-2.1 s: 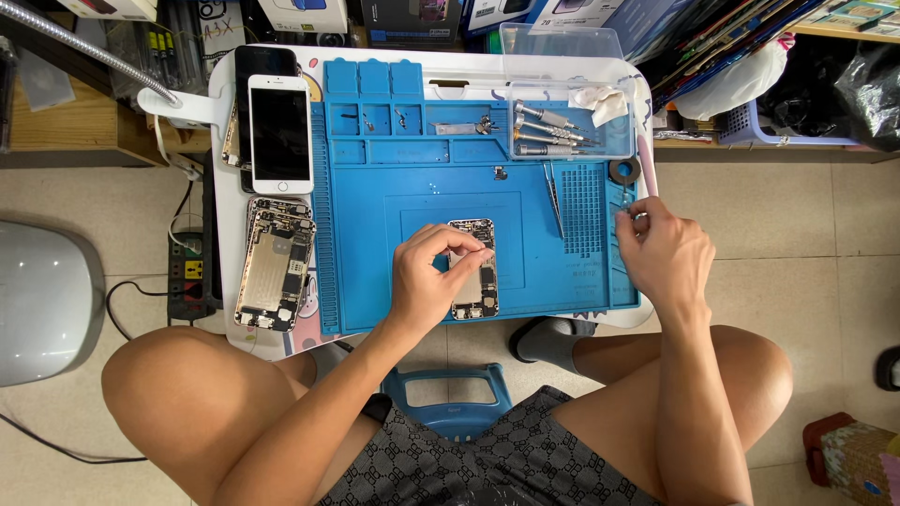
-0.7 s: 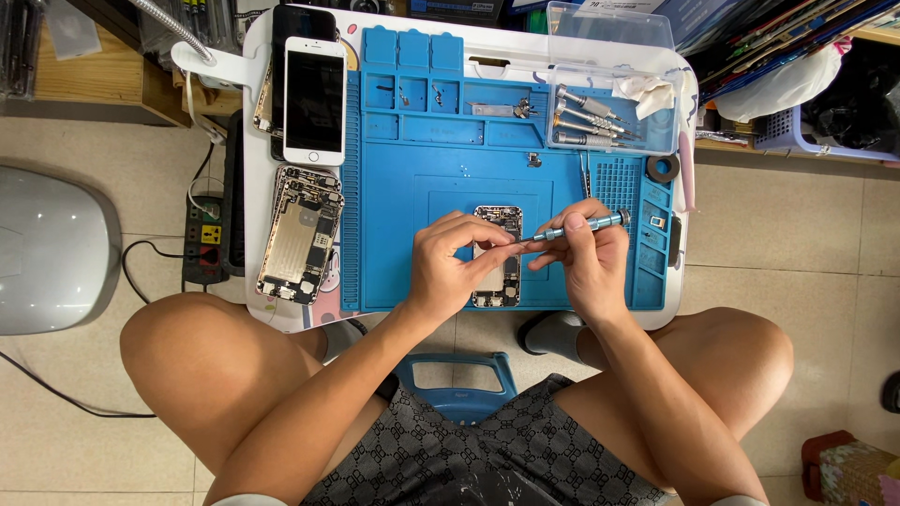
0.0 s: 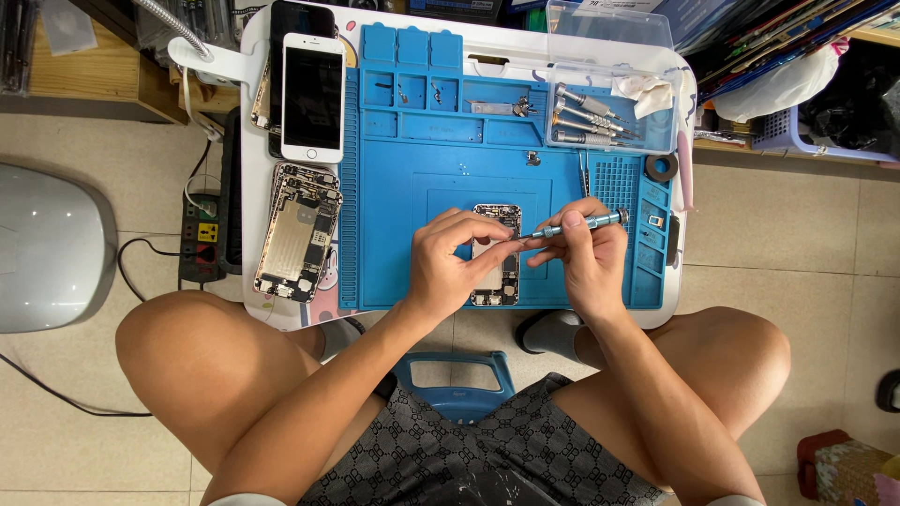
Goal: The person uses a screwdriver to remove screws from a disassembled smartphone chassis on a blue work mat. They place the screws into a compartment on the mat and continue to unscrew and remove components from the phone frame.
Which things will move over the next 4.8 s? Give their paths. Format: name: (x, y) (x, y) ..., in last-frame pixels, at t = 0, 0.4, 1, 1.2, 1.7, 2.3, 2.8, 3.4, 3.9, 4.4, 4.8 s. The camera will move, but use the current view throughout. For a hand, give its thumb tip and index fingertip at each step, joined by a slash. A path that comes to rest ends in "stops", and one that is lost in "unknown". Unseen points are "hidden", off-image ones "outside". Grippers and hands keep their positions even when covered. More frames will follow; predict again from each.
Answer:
blue precision screwdriver: (574, 226) (575, 200) (544, 190) (540, 192) (537, 193) (529, 194) (529, 192) (522, 190) (511, 193) hidden hidden
left hand: (518, 242)/(509, 238) (499, 239)/(493, 221) (515, 262)/(496, 217) (515, 264)/(494, 218) (514, 264)/(495, 219) (514, 266)/(495, 220) (513, 264)/(502, 218) stops
right hand: (571, 213)/(555, 227) (571, 189)/(559, 199) (522, 185)/(523, 195) (518, 187)/(520, 197) (514, 189)/(517, 198) (507, 195)/(511, 198) (507, 194)/(507, 198) (504, 195)/(521, 175) (502, 188)/(503, 190) (508, 183)/(508, 179) (508, 188)/(513, 188)

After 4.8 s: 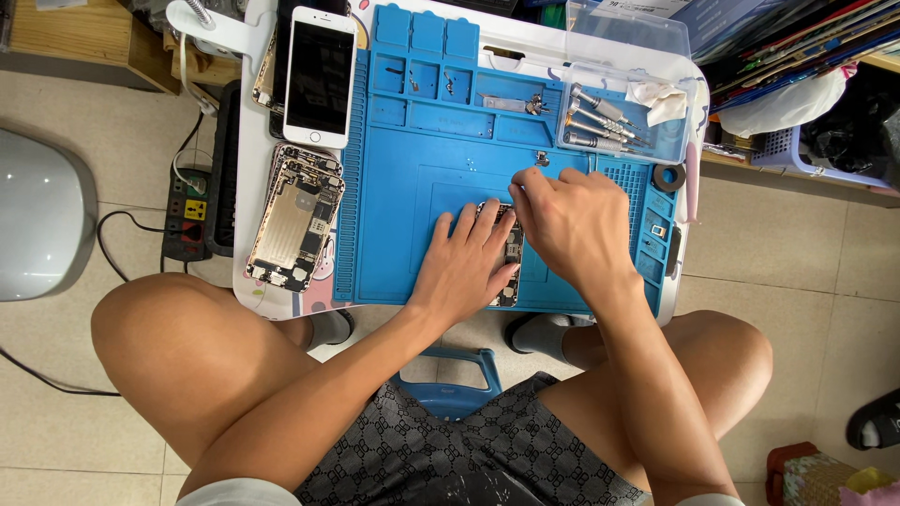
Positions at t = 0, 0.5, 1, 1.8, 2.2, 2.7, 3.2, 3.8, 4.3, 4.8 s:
right hand: (522, 188)/(526, 188) (523, 189)/(521, 181) (526, 196)/(521, 187) (522, 191)/(523, 186) (522, 190)/(521, 184) (526, 187)/(530, 189) (524, 188)/(529, 190) (522, 190)/(526, 196) (521, 190)/(524, 186) (552, 198)/(550, 178)

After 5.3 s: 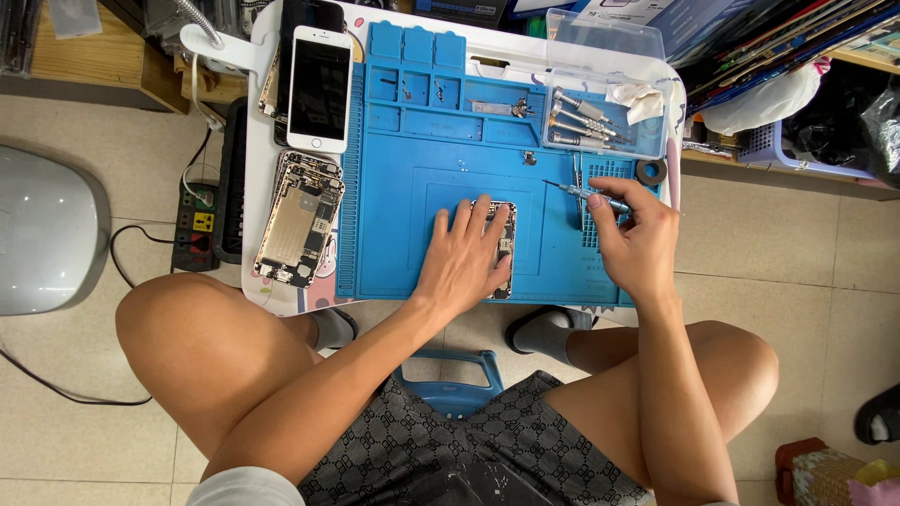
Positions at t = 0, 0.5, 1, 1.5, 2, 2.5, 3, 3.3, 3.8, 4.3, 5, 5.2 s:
blue precision screwdriver: (591, 195) (625, 199) (663, 205) (666, 217) (660, 202) hidden hidden hidden (636, 207) stops
curved metal tweezers: (578, 187) (578, 187) (578, 187) (578, 187) (578, 187) (588, 170) (551, 183) (581, 154) (514, 173) (500, 173) stops
left hand: (508, 258)/(505, 211) (509, 258)/(504, 212) (508, 260)/(507, 211) (511, 260)/(508, 208) (519, 262)/(495, 211) (516, 262)/(498, 205) (516, 263)/(489, 209) (513, 266)/(486, 209) (507, 267)/(482, 209) (507, 270)/(479, 210) (508, 270)/(481, 210) (486, 243)/(474, 207)
right hand: (597, 197)/(591, 184) (629, 205)/(627, 186) (662, 206)/(660, 190) (663, 217)/(669, 210) (644, 202)/(663, 197) (581, 183)/(589, 182) (568, 186)/(555, 167) (566, 160)/(563, 167) (496, 175)/(494, 173) (483, 172)/(482, 171) stops

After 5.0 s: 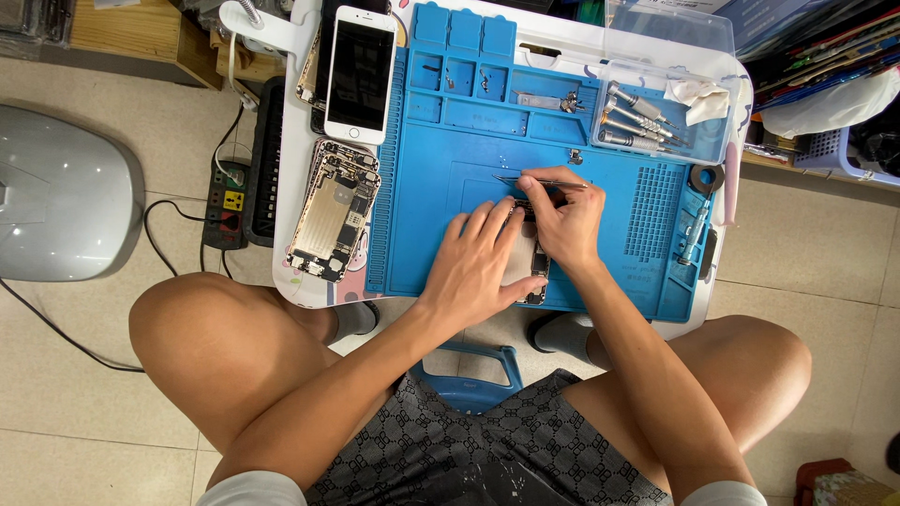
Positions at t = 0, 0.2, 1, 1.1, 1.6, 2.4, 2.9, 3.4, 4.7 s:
blue precision screwdriver: (695, 229) (695, 229) (695, 229) (695, 229) (695, 229) (700, 225) (702, 223) (694, 218) (600, 219)
curved metal tweezers: (546, 184) (546, 185) (564, 191) (572, 192) (638, 205) (635, 194) stops
left hand: (546, 281)/(520, 214) (524, 251)/(513, 211) (496, 194)/(503, 195) (496, 194)/(503, 197) (513, 209)/(512, 206) (536, 222)/(535, 223) (541, 222)/(540, 219) (542, 228)/(529, 225) (532, 221)/(532, 221)
right hand: (524, 178)/(523, 179) (524, 178)/(524, 178) (538, 186)/(533, 189) (547, 184)/(539, 188) (622, 205)/(619, 181) (655, 207)/(656, 201) (689, 233)/(700, 245) (676, 219)/(687, 206) (570, 212)/(575, 217)

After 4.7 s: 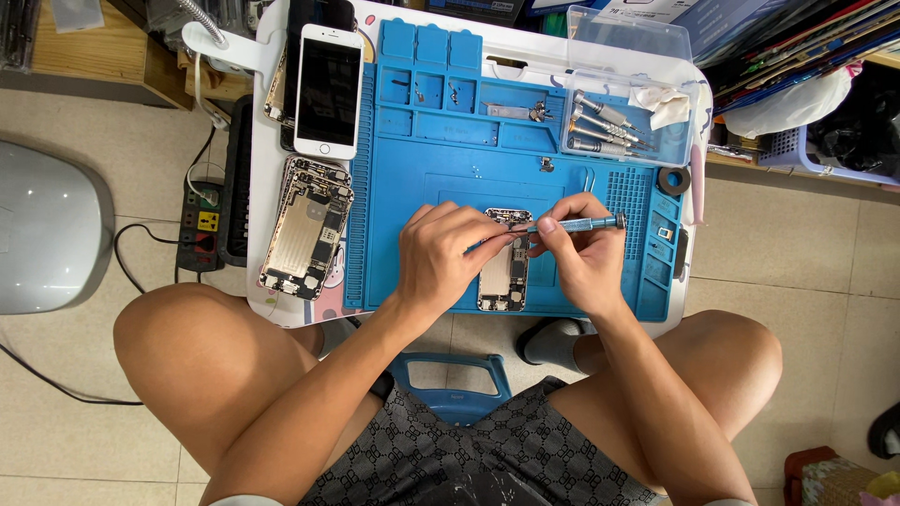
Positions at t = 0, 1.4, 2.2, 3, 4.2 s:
blue precision screwdriver: (570, 226) (567, 219) (529, 211) (572, 229) (569, 233)
left hand: (506, 230)/(505, 231) (509, 234)/(503, 208) (495, 259)/(484, 240) (471, 246)/(481, 224) (467, 246)/(468, 237)
right hand: (543, 220)/(548, 225) (543, 212)/(544, 219) (508, 205)/(511, 216) (559, 213)/(544, 219) (566, 217)/(551, 221)

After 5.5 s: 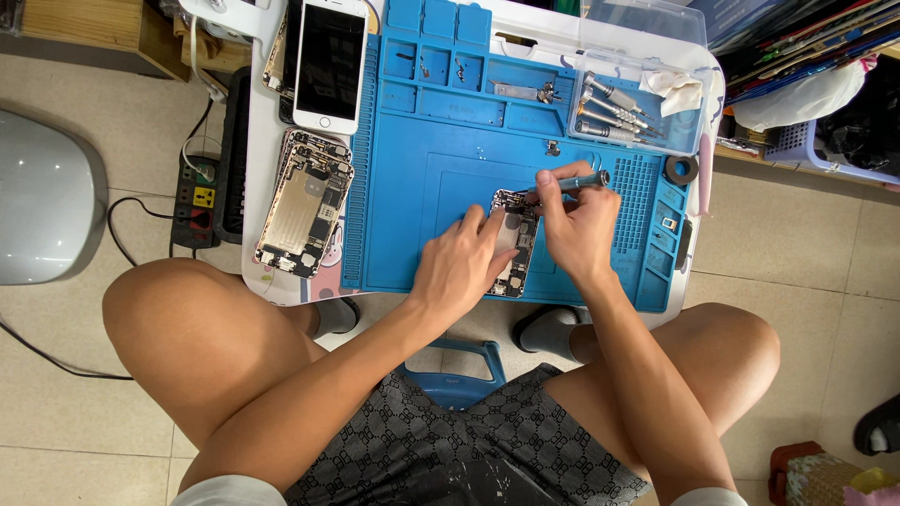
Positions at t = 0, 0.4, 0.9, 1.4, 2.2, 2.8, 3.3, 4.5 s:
right hand: (546, 172)/(545, 185) (527, 176)/(531, 187) (535, 170)/(534, 183) (543, 165)/(541, 179) (548, 168)/(546, 181) (540, 171)/(539, 185) (547, 167)/(544, 181) (530, 179)/(532, 189)

